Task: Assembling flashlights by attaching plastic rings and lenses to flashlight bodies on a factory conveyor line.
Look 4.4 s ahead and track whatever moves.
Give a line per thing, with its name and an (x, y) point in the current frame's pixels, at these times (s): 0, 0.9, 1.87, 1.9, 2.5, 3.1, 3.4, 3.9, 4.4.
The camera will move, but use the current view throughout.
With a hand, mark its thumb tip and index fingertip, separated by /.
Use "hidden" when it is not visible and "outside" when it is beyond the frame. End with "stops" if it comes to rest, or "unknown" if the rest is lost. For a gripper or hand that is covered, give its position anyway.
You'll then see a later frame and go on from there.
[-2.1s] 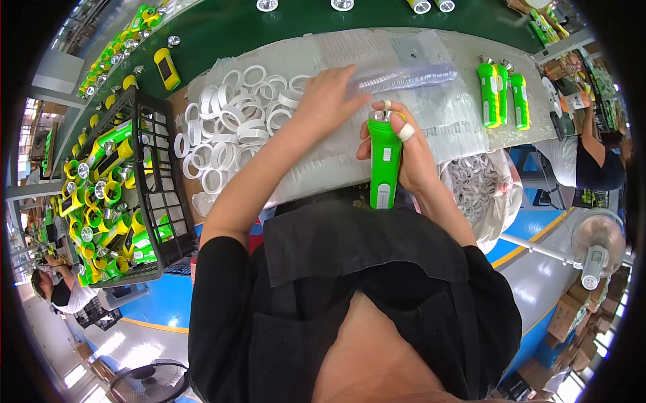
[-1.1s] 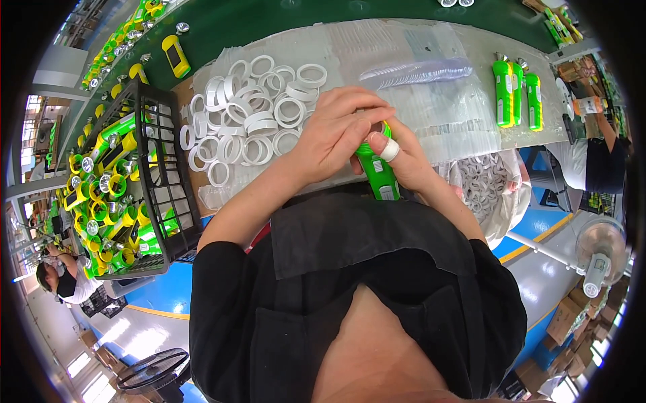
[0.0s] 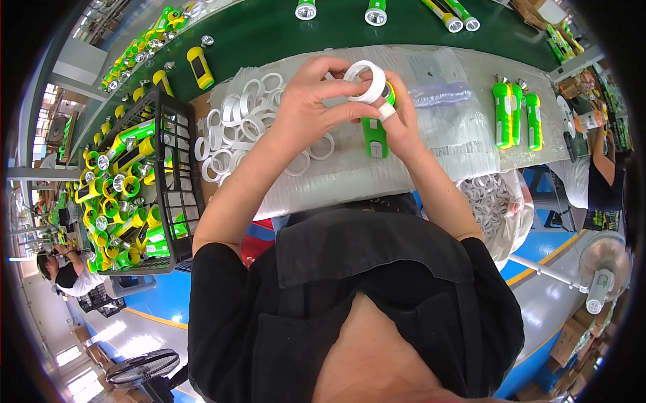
green and yellow flashlight: (376, 123) (386, 134) (382, 147) (379, 154) (379, 135) (430, 84) outside (378, 7) (378, 7)
green and yellow flashlight: (503, 115) (503, 115) (503, 115) (503, 115) (503, 115) (503, 115) (499, 121) (494, 111) (386, 162)
white plastic ring: (364, 82) (399, 101) (401, 107) (398, 113) (389, 98) (360, 5) outside (380, 11) (380, 11)
left hand: (368, 114)/(369, 90) (407, 124)/(402, 96) (416, 120)/(409, 94) (417, 121)/(410, 94) (405, 119)/(397, 88) (380, 40)/(392, 36) outside (418, 57)/(414, 37) (363, 86)/(382, 92)
right hand: (373, 94)/(366, 77) (414, 112)/(401, 84) (408, 106)/(428, 80) (409, 112)/(423, 79) (398, 110)/(411, 78) (409, 107)/(395, 105) (494, 100)/(508, 99) (480, 89)/(501, 74) (365, 142)/(379, 113)

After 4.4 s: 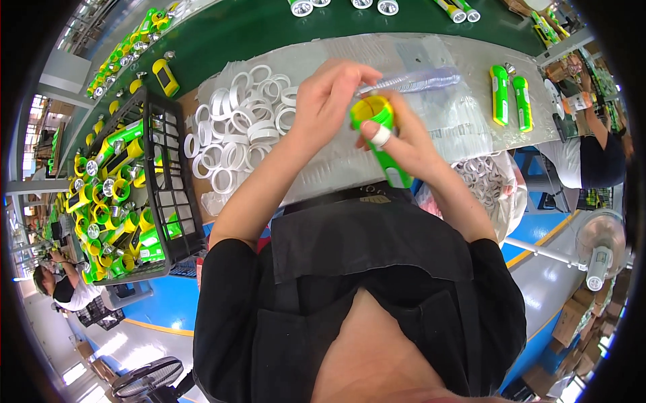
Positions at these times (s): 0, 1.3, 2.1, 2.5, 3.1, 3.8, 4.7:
green and yellow flashlight: (384, 143) (375, 157) (368, 105) (368, 108) (375, 113) (381, 120) (383, 113)
white plastic ring: hidden hidden hidden (353, 66) (374, 79) (397, 83) (393, 76)
left hand: (356, 69)/(374, 75) (364, 124)/(382, 107) (302, 93)/(304, 61) (355, 96)/(348, 78) (370, 111)/(372, 78) (400, 113)/(394, 82) (404, 104)/(388, 73)
right hand: (360, 125)/(371, 98) (370, 123)/(354, 115) (368, 84)/(354, 68) (361, 85)/(351, 67) (378, 100)/(380, 60) (393, 95)/(411, 73) (387, 93)/(397, 62)

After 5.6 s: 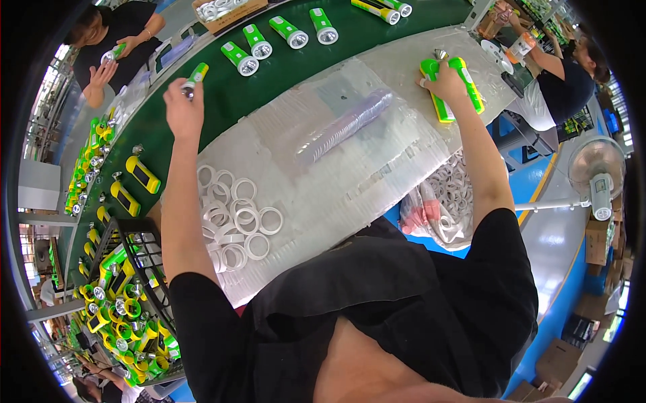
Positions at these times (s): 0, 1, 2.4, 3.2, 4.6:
green and yellow flashlight: (195, 80) (215, 139) stops
green and yellow flashlight: (437, 91) (299, 279) (319, 252) (282, 243) (284, 218)
white plastic ring: (188, 92) (221, 129) stops
left hand: (199, 81)/(183, 78) (294, 210)/(299, 185) (313, 207)/(323, 180) (272, 201)/(262, 178) (269, 159)/(258, 149)
right hand: (423, 80)/(441, 68) (290, 219)/(282, 195) (319, 195)/(305, 183) (292, 186)/(276, 176) (281, 173)/(270, 148)

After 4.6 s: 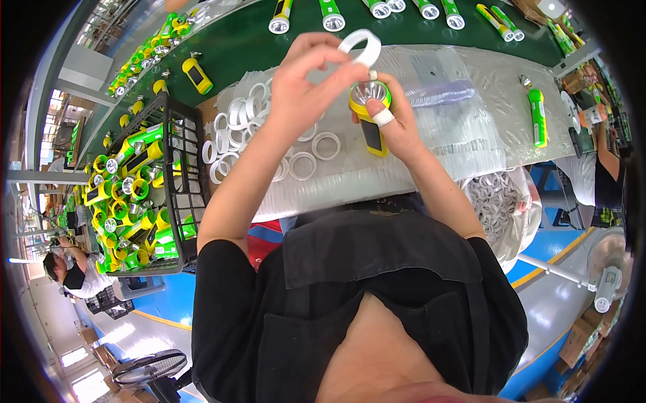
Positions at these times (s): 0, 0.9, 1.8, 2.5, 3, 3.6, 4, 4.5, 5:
green and yellow flashlight: (371, 121) (377, 130) (385, 140) (383, 137) (386, 139) (384, 140) (382, 139) (382, 132) (375, 155)
white plastic ring: (358, 49) (387, 100) (409, 102) (402, 97) (405, 96) (402, 97) (398, 100) (397, 97) (371, 103)
left hand: (363, 79)/(356, 67) (398, 123)/(387, 96) (418, 120)/(408, 94) (413, 119)/(404, 94) (417, 115)/(405, 90) (417, 117)/(405, 91) (414, 116)/(402, 90) (411, 115)/(399, 90) (383, 87)/(392, 82)
right hand: (365, 101)/(359, 78) (404, 109)/(388, 78) (404, 108)/(432, 82) (403, 100)/(426, 82) (403, 94)/(432, 72) (401, 104)/(430, 81) (396, 94)/(422, 69) (401, 104)/(416, 79) (371, 175)/(363, 158)

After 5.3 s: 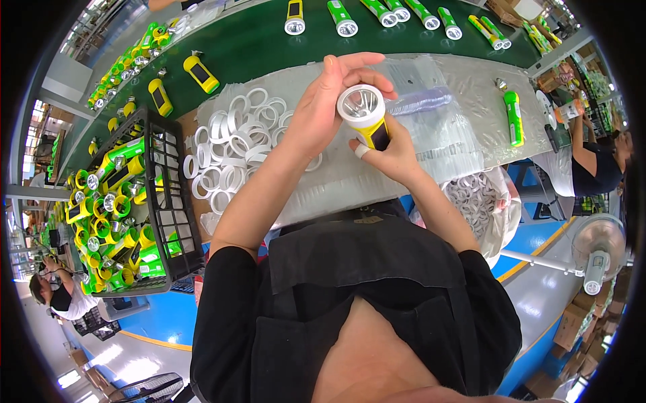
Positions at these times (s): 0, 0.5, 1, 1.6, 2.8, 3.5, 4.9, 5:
green and yellow flashlight: (369, 121) (393, 119) (329, 10) (363, 20) stops
green and yellow flashlight: (514, 118) (514, 118) (512, 120) (430, 113) (397, 172) (358, 183) (373, 140) (376, 144)
white plastic ring: (360, 106) (367, 92) (328, 22) (365, 26) stops
left hand: (322, 54)/(378, 56) (369, 82)/(373, 76) (329, 24)/(324, 14) (399, 79)/(409, 109) (378, 125)/(381, 97) (356, 153)/(376, 137) (362, 133)/(364, 105) (369, 136)/(371, 105)
right hand: (351, 145)/(361, 123) (380, 133)/(379, 125) (504, 107)/(519, 107) (403, 122)/(425, 87) (396, 141)/(383, 128) (362, 148)/(348, 137) (367, 114)/(367, 73) (375, 125)/(377, 88)

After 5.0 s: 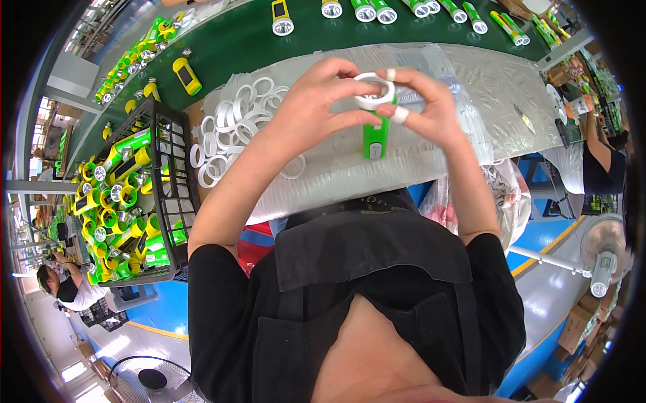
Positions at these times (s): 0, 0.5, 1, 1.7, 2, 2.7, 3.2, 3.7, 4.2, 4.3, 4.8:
green and yellow flashlight: (376, 124) (380, 132) (380, 129) (379, 135) (379, 137) (384, 138) (369, 120) (322, 43) (335, 11) (333, 8) (326, 3)
green and yellow flashlight: (187, 76) (187, 76) (187, 76) (187, 76) (187, 76) (187, 76) (187, 76) (187, 76) (205, 66) (214, 55) (367, 94)
white plastic ring: (373, 91) (392, 99) (393, 93) (395, 98) (394, 97) (399, 97) (365, 94) (350, 67) (339, 25) (337, 21) (330, 15)
left hand: (374, 122)/(375, 91) (399, 123)/(394, 94) (403, 113)/(393, 85) (409, 118)/(398, 89) (407, 110)/(394, 85) (409, 117)/(396, 92) (387, 105)/(370, 85) (370, 98)/(390, 75) (225, 71)/(218, 65) (231, 63)/(226, 57) (349, 83)/(342, 59)
right hand: (380, 111)/(381, 75) (407, 110)/(392, 84) (393, 93)/(420, 69) (395, 108)/(414, 84) (394, 105)/(408, 78) (405, 93)/(426, 75) (347, 142)/(364, 117) (340, 75)/(313, 49) (351, 6)/(333, 3) (342, 2)/outside (380, 68)/(363, 65)

